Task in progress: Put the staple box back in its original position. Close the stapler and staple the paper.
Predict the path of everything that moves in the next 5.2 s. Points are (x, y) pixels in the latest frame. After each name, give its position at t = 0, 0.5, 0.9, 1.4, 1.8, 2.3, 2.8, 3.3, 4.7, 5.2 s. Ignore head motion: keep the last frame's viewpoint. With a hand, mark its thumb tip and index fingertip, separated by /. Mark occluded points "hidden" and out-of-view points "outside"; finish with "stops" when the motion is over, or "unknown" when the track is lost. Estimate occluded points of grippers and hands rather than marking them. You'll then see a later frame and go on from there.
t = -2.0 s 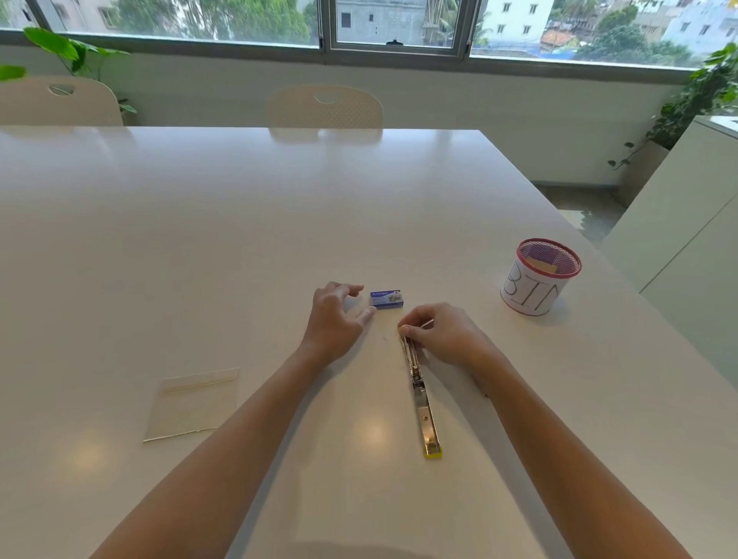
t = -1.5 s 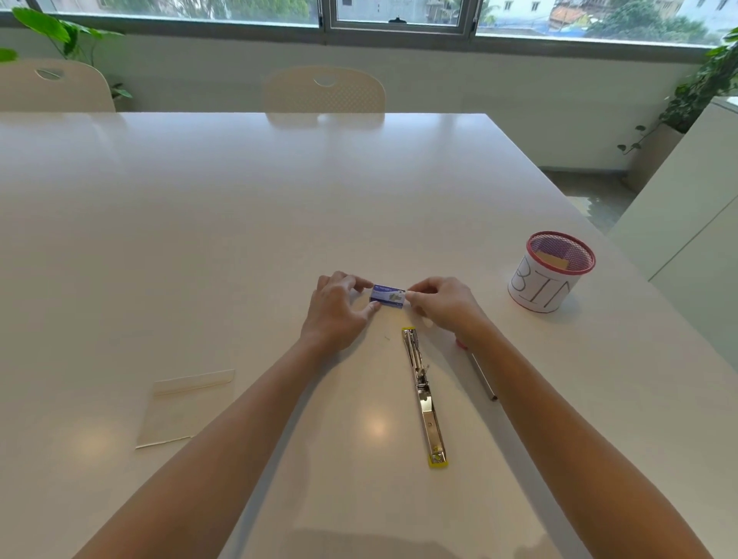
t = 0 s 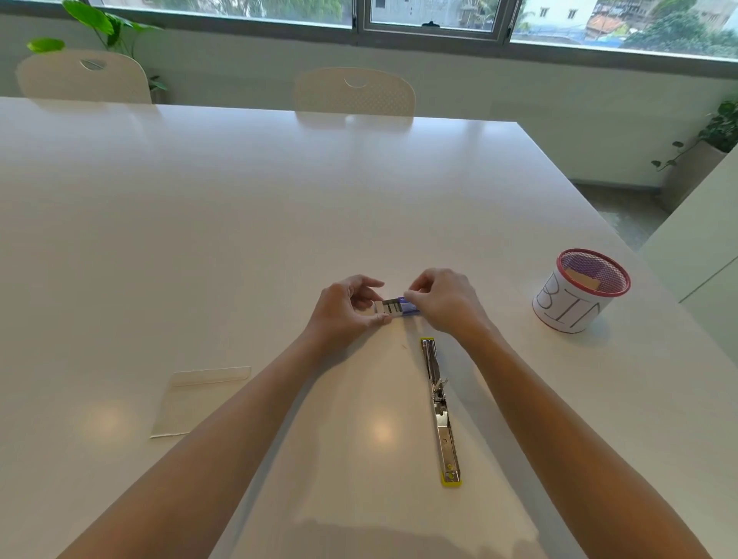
left hand: (392, 319)/(384, 287) (394, 317)/(383, 289) (393, 317)/(382, 289) (392, 322)/(383, 290) (392, 323)/(380, 298) (392, 318)/(385, 311) (390, 315)/(390, 314) (389, 314)/(388, 305) (386, 297)/(392, 295) (437, 329)/(445, 349)
right hand: (408, 289)/(410, 291) (398, 305)/(392, 303) (389, 305)/(397, 307) (401, 293)/(402, 305) (437, 289)/(420, 288) (424, 313)/(423, 293) (415, 310)/(415, 296) (408, 312)/(407, 298) (423, 357)/(448, 363) (440, 340)/(445, 368)

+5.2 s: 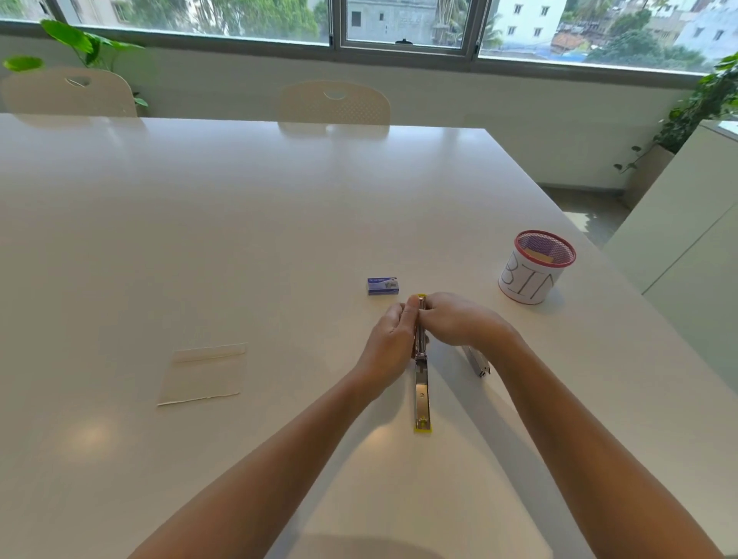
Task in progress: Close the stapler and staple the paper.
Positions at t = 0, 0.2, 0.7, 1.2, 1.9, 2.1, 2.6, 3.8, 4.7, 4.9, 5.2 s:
metal stapler with yellow tips: (421, 363) (414, 358) (406, 361) (403, 364) stops
left hand: (412, 298)/(421, 319) (421, 304)/(434, 334) (419, 341)/(433, 326) (418, 341)/(431, 328) (421, 342)/(432, 325) (422, 341)/(432, 325) (419, 344)/(429, 331) (421, 339)/(434, 328) (423, 329)/(433, 334) (418, 320)/(431, 336) (414, 326)/(427, 340)
right hand: (415, 310)/(421, 334) (405, 307)/(417, 324) (451, 307)/(436, 298) (425, 305)/(417, 301) (421, 316)/(416, 309) (419, 319)/(412, 312) (417, 323)/(409, 315) (427, 326)/(416, 332) (443, 309)/(426, 317) stops

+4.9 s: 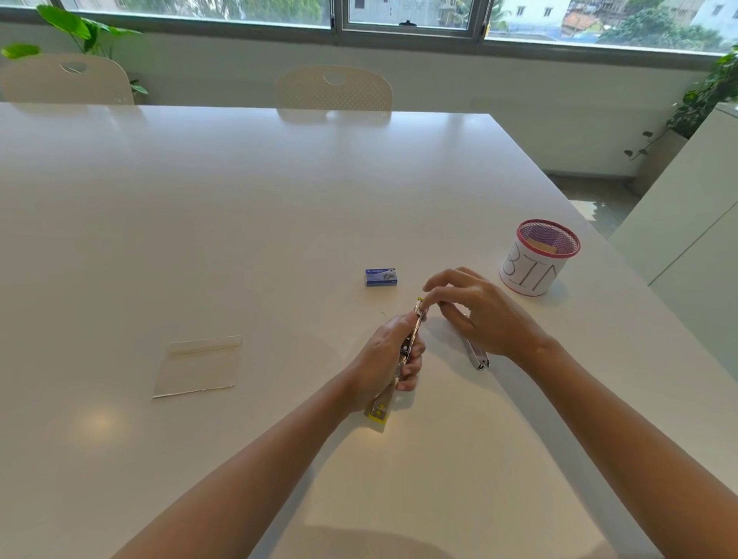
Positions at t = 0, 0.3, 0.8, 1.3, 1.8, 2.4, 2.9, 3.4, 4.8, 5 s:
metal stapler with yellow tips: (401, 358) (401, 360) (397, 360) (395, 355) (395, 344) (403, 321) (405, 327) (407, 331) (399, 307) (399, 306)
left hand: (415, 312)/(428, 329) (412, 318)/(424, 333) (404, 318)/(427, 325) (391, 315)/(416, 314) (387, 318)/(406, 311) (389, 304)/(419, 309) (417, 311)/(421, 313) (420, 318)/(420, 312) (417, 308)/(400, 301) (410, 309)/(393, 298)
right hand: (438, 301)/(425, 308) (440, 299)/(425, 304) (446, 289)/(431, 287) (413, 377)/(399, 368) (397, 368)/(395, 350) (407, 289)/(407, 288) (407, 291)/(397, 307) (413, 295)/(390, 315) (407, 290)/(401, 306) (404, 297)/(399, 303)

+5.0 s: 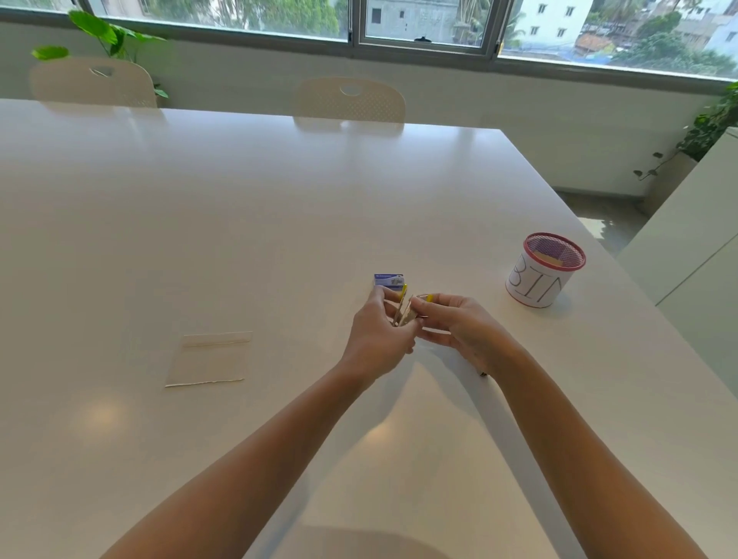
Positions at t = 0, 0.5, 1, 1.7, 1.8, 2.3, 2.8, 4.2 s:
metal stapler with yellow tips: (408, 310) (387, 305) (354, 318) (375, 311) (381, 308) (413, 286) (406, 316) (410, 290)
beige sheet of paper: (209, 358) (209, 358) (208, 357) (262, 334) (283, 325) (365, 298) (363, 308) (371, 310)
left hand: (419, 313)/(402, 302) (360, 289)/(356, 292) (222, 365)/(233, 313) (273, 333)/(267, 325) (297, 317)/(291, 314) (354, 293)/(370, 295) (364, 291)/(377, 304) (363, 288)/(374, 300)
right hand: (413, 301)/(407, 307) (391, 280)/(373, 292) (349, 291)/(332, 307) (330, 292)/(346, 298) (340, 293)/(356, 293) (375, 296)/(387, 289) (390, 320)/(380, 310) (378, 291)/(386, 296)

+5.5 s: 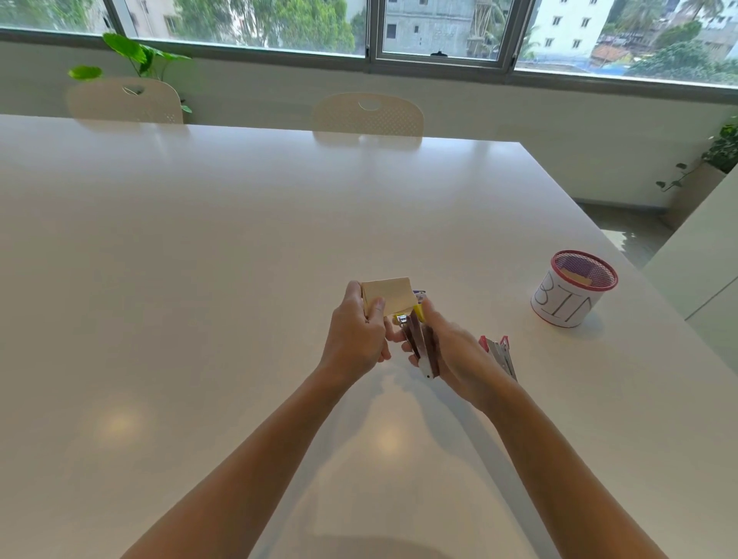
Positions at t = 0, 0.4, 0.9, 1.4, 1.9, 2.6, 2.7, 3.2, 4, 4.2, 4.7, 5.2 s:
metal stapler with yellow tips: (421, 339) (414, 340) (416, 336) (417, 336) (422, 335) (423, 334) (423, 334) (425, 337) (416, 337) (415, 339) (430, 337) (544, 346)
beige sheet of paper: (387, 297) (390, 290) (393, 299) (401, 299) (403, 301) (407, 300) (408, 301) (410, 301) (403, 297) (403, 299) (405, 292) (419, 294)
left hand: (376, 297)/(377, 304) (378, 293)/(384, 295) (383, 301)/(384, 307) (392, 301)/(396, 304) (396, 302)/(402, 305) (400, 300)/(404, 301) (399, 302)/(405, 303) (403, 303)/(409, 304) (432, 304)/(429, 310) (427, 305)/(425, 311) (391, 281)/(411, 285) (401, 285)/(418, 285)
right hand: (421, 300)/(394, 326) (412, 303)/(391, 327) (416, 301)/(388, 317) (415, 302)/(389, 317) (417, 298)/(396, 314) (418, 300)/(395, 315) (417, 300)/(395, 316) (418, 301)/(402, 320) (415, 302)/(391, 305) (409, 305)/(389, 308) (425, 304)/(408, 316) (527, 313)/(548, 322)

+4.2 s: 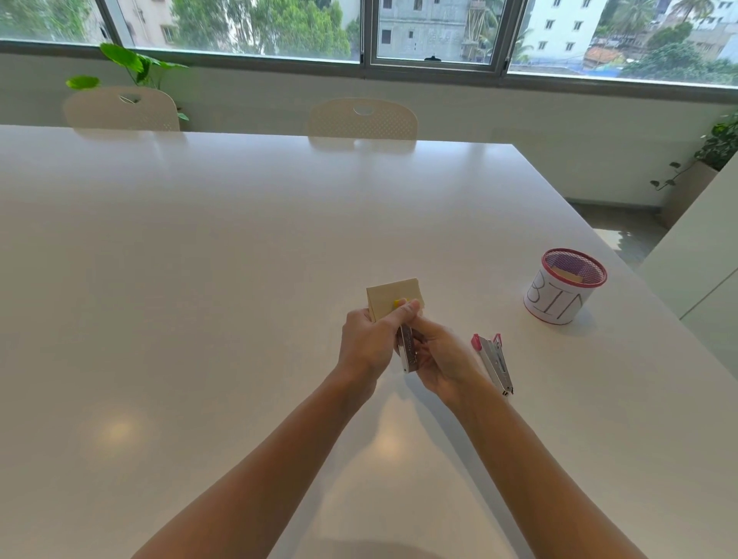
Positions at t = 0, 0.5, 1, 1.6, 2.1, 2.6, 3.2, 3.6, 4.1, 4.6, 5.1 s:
metal stapler with yellow tips: (406, 337) (420, 334) (534, 342) (525, 341) (531, 348) (538, 358) stops
beige sheet of paper: (394, 299) (397, 291) (411, 293) (416, 297) (419, 299) (419, 299) (417, 313) (416, 316) (414, 317) (414, 317) (422, 315)
left hand: (418, 304)/(417, 310) (383, 281)/(403, 284) (392, 284)/(410, 284) (396, 287)/(414, 287) (400, 287)/(418, 294) (379, 278)/(407, 295) (414, 304)/(419, 309) (408, 305)/(419, 308) (406, 306)/(421, 307) (407, 304)/(419, 307) (417, 302)/(427, 302)
right hand: (400, 304)/(381, 307) (416, 302)/(400, 315) (517, 310)/(539, 319) (505, 332)/(537, 339) (459, 311)/(476, 288) (432, 299)/(430, 298) (429, 309)/(422, 311) stops

